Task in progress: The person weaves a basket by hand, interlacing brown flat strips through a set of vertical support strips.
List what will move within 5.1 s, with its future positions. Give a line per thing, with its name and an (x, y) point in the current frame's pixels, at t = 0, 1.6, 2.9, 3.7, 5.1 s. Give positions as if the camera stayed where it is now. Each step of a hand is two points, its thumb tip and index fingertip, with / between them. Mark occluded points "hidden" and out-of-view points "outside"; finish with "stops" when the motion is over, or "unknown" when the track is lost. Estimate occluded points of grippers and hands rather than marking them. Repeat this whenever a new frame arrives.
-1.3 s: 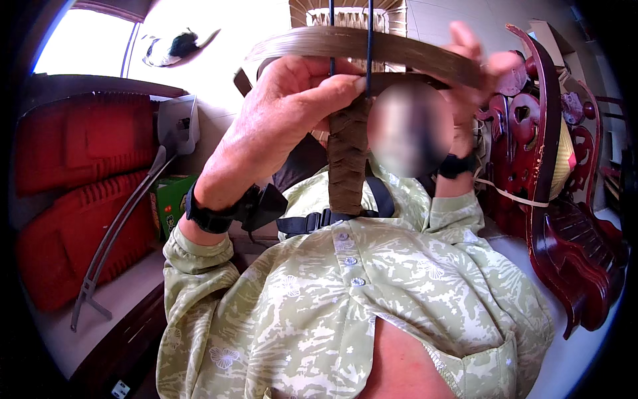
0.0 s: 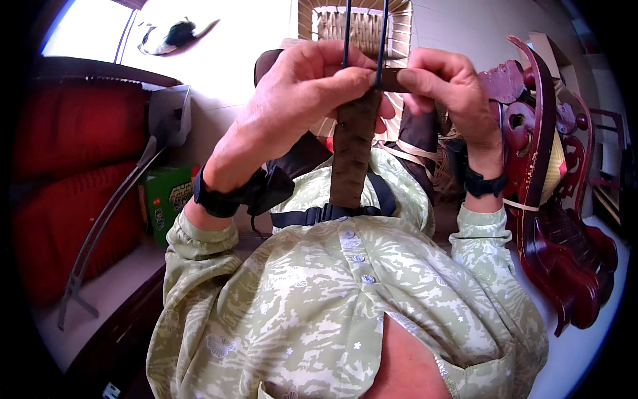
woven basket with wire handle: (355, 70) (368, 61) (347, 23) (340, 50) (345, 55)
long brown flat strip: (393, 80) (482, 10) outside outside (296, 51)
left hand: (373, 73)/(382, 75) (365, 39)/(352, 41) (361, 53)/(353, 33) outside (163, 101)/(163, 88)

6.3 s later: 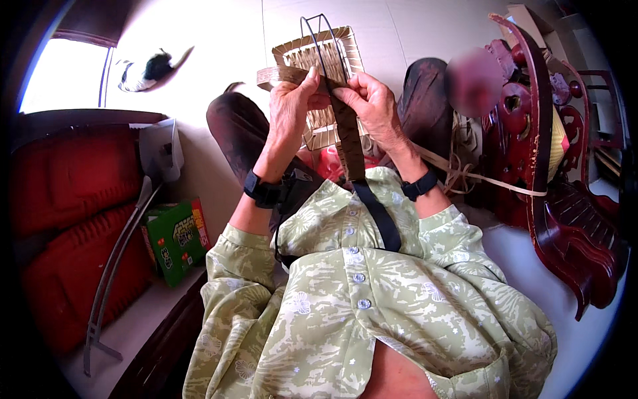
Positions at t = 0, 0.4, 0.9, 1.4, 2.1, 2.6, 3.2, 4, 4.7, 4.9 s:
woven basket with wire handle: (327, 92) (319, 97) (323, 95) (329, 86) (327, 83) (331, 91) (316, 104) (317, 109) (316, 106) (317, 103)
long brown flat strip: (281, 75) (284, 80) (308, 83) (333, 68) (305, 59) (429, 53) (435, 116) (343, 119) (349, 132) (344, 131)
left hand: (315, 67)/(324, 83) (318, 76)/(326, 88) (342, 104)/(342, 100) (337, 91)/(345, 93) (346, 107)/(354, 109) (333, 96)/(346, 105) (271, 100)/(285, 112) (319, 109)/(337, 122) (303, 126)/(304, 115) (301, 122)/(297, 112)
right hand: (338, 88)/(347, 93) (339, 78)/(345, 87) (331, 110)/(334, 71) (371, 78)/(364, 63) (359, 73)/(345, 93) (543, 70)/(530, 91) (600, 174)/(595, 169) (353, 120)/(372, 125) (338, 205)/(344, 203) (342, 151)/(344, 145)

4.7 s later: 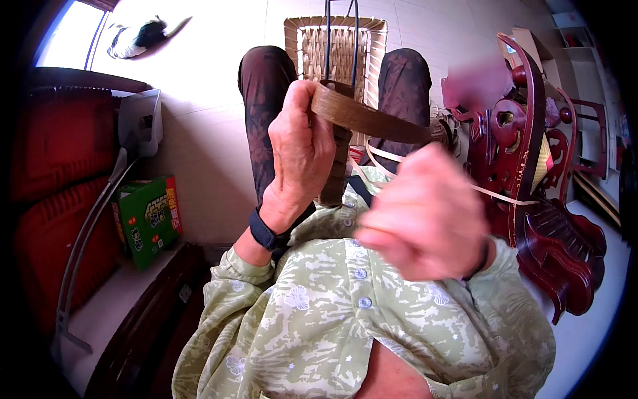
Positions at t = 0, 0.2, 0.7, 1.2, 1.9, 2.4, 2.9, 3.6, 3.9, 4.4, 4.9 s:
woven basket with wire handle: (336, 85) (337, 82) (338, 88) (334, 91) (328, 84) (329, 80) (337, 67) (338, 99) (343, 89) (349, 79) (348, 79)
long brown flat strip: (367, 118) (361, 115) (363, 74) (366, 48) (355, 18) (230, 43) (193, 144) (272, 64) (272, 43) (317, 21) (315, 25)
left hand: (317, 104)/(321, 92) (316, 99)/(314, 88) (321, 80)/(320, 72) (322, 79)/(337, 69) (298, 62)/(316, 64) (129, 108)/(153, 93) (76, 215)/(78, 205) (291, 64)/(313, 54) (331, 62)/(320, 64) (334, 58)/(326, 43) (336, 56)/(344, 70)
right hand: (367, 191)/(371, 190) (355, 136)/(355, 130) (337, 93)/(333, 84) (337, 92)/(341, 104) (332, 91)/(340, 105) (335, 96)/(346, 107) (349, 92)/(356, 103) (352, 91)/(355, 99) (345, 88)/(348, 98) (348, 88)/(350, 101) (348, 91)/(351, 103)

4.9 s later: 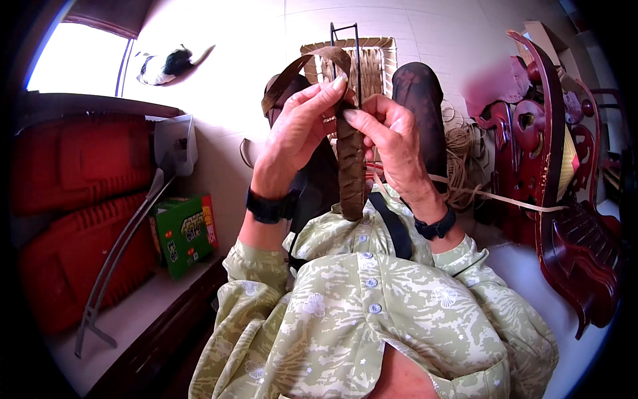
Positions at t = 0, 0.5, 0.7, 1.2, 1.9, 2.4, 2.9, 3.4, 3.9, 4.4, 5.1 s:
woven basket with wire handle: (351, 102) (347, 102) (347, 102) (352, 100) (358, 101) (340, 98) (350, 106) (340, 103) (334, 113) (335, 104) (345, 98)
long brown flat strip: (314, 55) (311, 63) (312, 66) (325, 65) (437, 81) (432, 115) (376, 125) (383, 146) (355, 149) (361, 131) (365, 68)
left hand: (337, 82)/(347, 94) (344, 94)/(342, 103) (346, 101)/(349, 101) (355, 96)/(361, 101) (349, 92)/(356, 104) (300, 99)/(310, 107) (359, 104)/(374, 121) (352, 150)/(371, 135) (370, 158)/(329, 99) (332, 117)/(319, 110) (329, 101)/(326, 101)
right hand: (352, 113)/(357, 124) (359, 88)/(352, 99) (362, 72)/(345, 78) (380, 78)/(369, 68) (570, 111)/(554, 96) (588, 201)/(586, 198) (385, 118)/(389, 127) (384, 145)/(405, 161) (354, 159)/(376, 192) (344, 216)/(353, 208) (344, 114)/(345, 119)

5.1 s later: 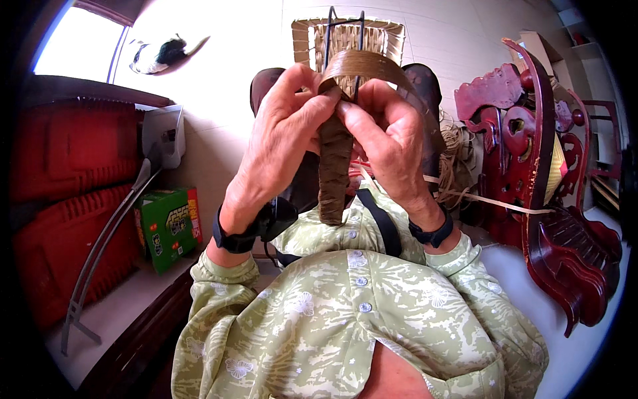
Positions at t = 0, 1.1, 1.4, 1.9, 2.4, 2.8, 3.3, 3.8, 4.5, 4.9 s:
woven basket with wire handle: (347, 90) (336, 76) (336, 82) (333, 93) (332, 83) (339, 82) (336, 87) (333, 87) (335, 95) (340, 96)
long brown flat strip: (369, 62) (335, 34) (215, 64) (213, 99) (313, 45) (279, 93) (257, 84) (254, 94) (279, 83) (282, 93)
left hand: (332, 92)/(327, 92) (272, 67)/(288, 75) (105, 116)/(122, 87) (74, 157)/(86, 153) (297, 53)/(283, 24) (259, 70)/(268, 76) (300, 90)/(293, 116) (297, 103)/(299, 101) (322, 121)/(315, 103) (311, 127)/(313, 112)
right hand: (345, 106)/(345, 111) (331, 113)/(353, 126) (336, 111)/(355, 124) (337, 107)/(346, 116) (340, 111)/(353, 125) (338, 108)/(350, 121) (332, 99)/(340, 115) (337, 111)/(345, 120) (332, 86)/(341, 76) (332, 129)/(343, 134)

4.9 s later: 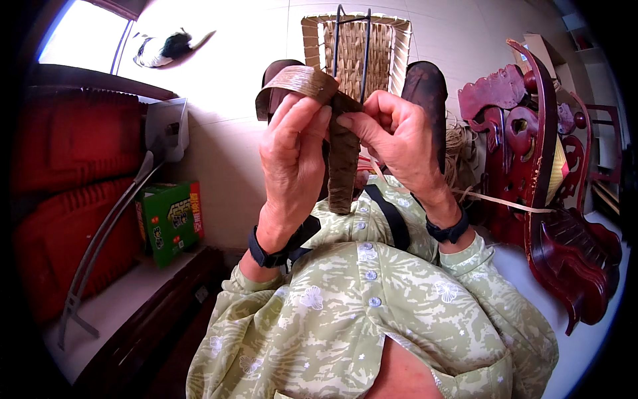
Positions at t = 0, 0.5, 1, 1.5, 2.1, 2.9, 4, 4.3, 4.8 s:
woven basket with wire handle: (354, 85) (352, 85) (352, 77) (361, 67) (359, 75) (355, 74) (343, 78) (358, 90) (405, 74)
long brown flat strip: (297, 80) (308, 63) (318, 35) (324, 31) (429, 91) (371, 93) (484, 104) (405, 104) (432, 164)
left hand: (325, 114)/(328, 100) (331, 120)/(339, 103) (342, 78)/(342, 85) (349, 82)/(351, 87) (325, 76)/(337, 84) (350, 87)/(357, 106) (362, 147)/(353, 137) (356, 129)/(335, 112) (362, 205)/(349, 148)
right hand: (346, 117)/(356, 124) (338, 100)/(346, 74) (355, 60)/(356, 37) (391, 50)/(350, 53) (577, 163)/(570, 158) (382, 92)/(392, 107) unknown

